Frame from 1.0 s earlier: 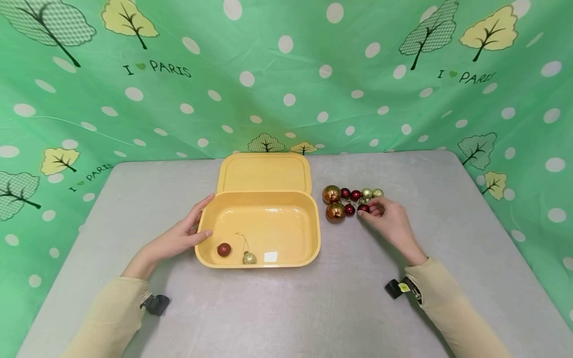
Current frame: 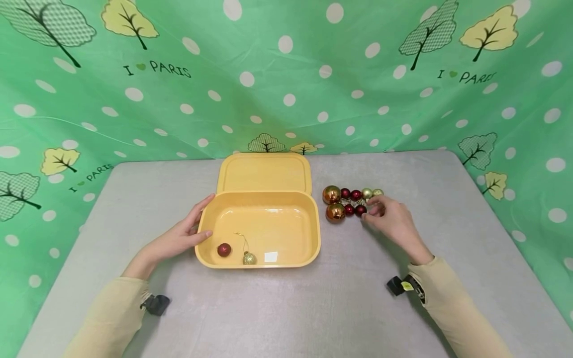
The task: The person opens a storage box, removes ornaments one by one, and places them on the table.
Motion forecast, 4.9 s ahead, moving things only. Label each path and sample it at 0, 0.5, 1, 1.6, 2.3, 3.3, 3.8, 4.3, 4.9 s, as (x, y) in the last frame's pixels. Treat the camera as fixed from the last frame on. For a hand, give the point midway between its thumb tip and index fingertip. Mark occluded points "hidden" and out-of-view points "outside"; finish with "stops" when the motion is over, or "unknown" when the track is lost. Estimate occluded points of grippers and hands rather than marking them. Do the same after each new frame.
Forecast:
small glittery gold ornament: (249, 259) (249, 259) (249, 259) (249, 259) (249, 259) (247, 256) (259, 244) (281, 229) (315, 210)
right hand: (364, 212) (336, 215) (305, 225) (267, 244) (244, 256) (241, 259) (255, 246) (278, 231) (313, 212)

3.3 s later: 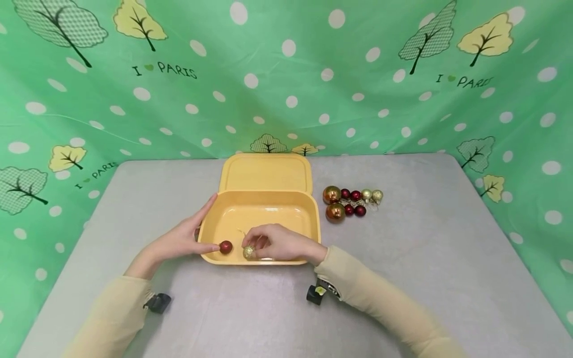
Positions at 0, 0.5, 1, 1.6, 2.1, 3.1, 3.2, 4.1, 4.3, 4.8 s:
small glittery gold ornament: (249, 253) (261, 241) (282, 227) (316, 209) (343, 201) (378, 196) (377, 199) (372, 211) stops
right hand: (243, 255) (257, 243) (280, 229) (314, 210) (342, 199) (378, 195) (378, 198) (371, 211) (370, 211) (374, 205)

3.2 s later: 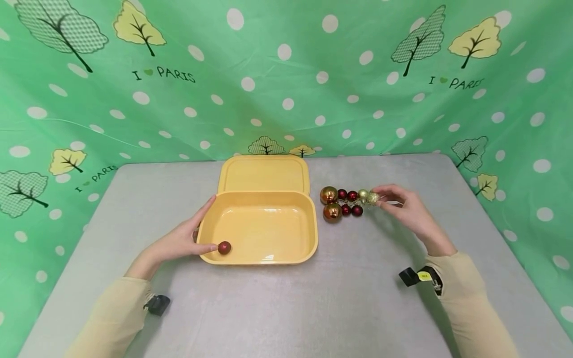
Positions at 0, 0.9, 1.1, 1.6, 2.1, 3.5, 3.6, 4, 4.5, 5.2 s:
small glittery gold ornament: (372, 198) (368, 211) stops
right hand: (373, 198) (367, 211) (366, 210) (370, 205) (358, 206) (268, 238) (259, 240) (236, 244) (218, 250) (221, 259)

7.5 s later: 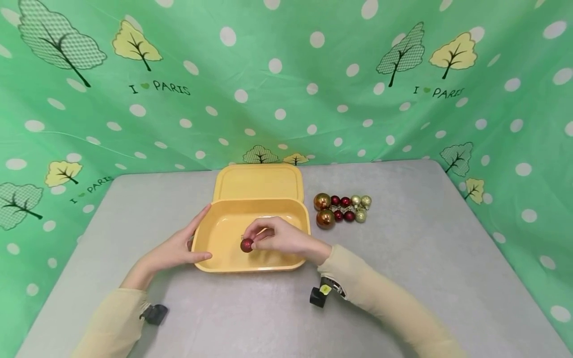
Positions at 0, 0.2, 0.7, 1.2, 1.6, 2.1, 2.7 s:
small matte red ornament: (246, 245) (255, 241) (277, 234) (300, 226) (326, 220) (358, 212) (373, 213)
right hand: (244, 245) (253, 242) (275, 234) (300, 226) (326, 218) (358, 209) (374, 212)

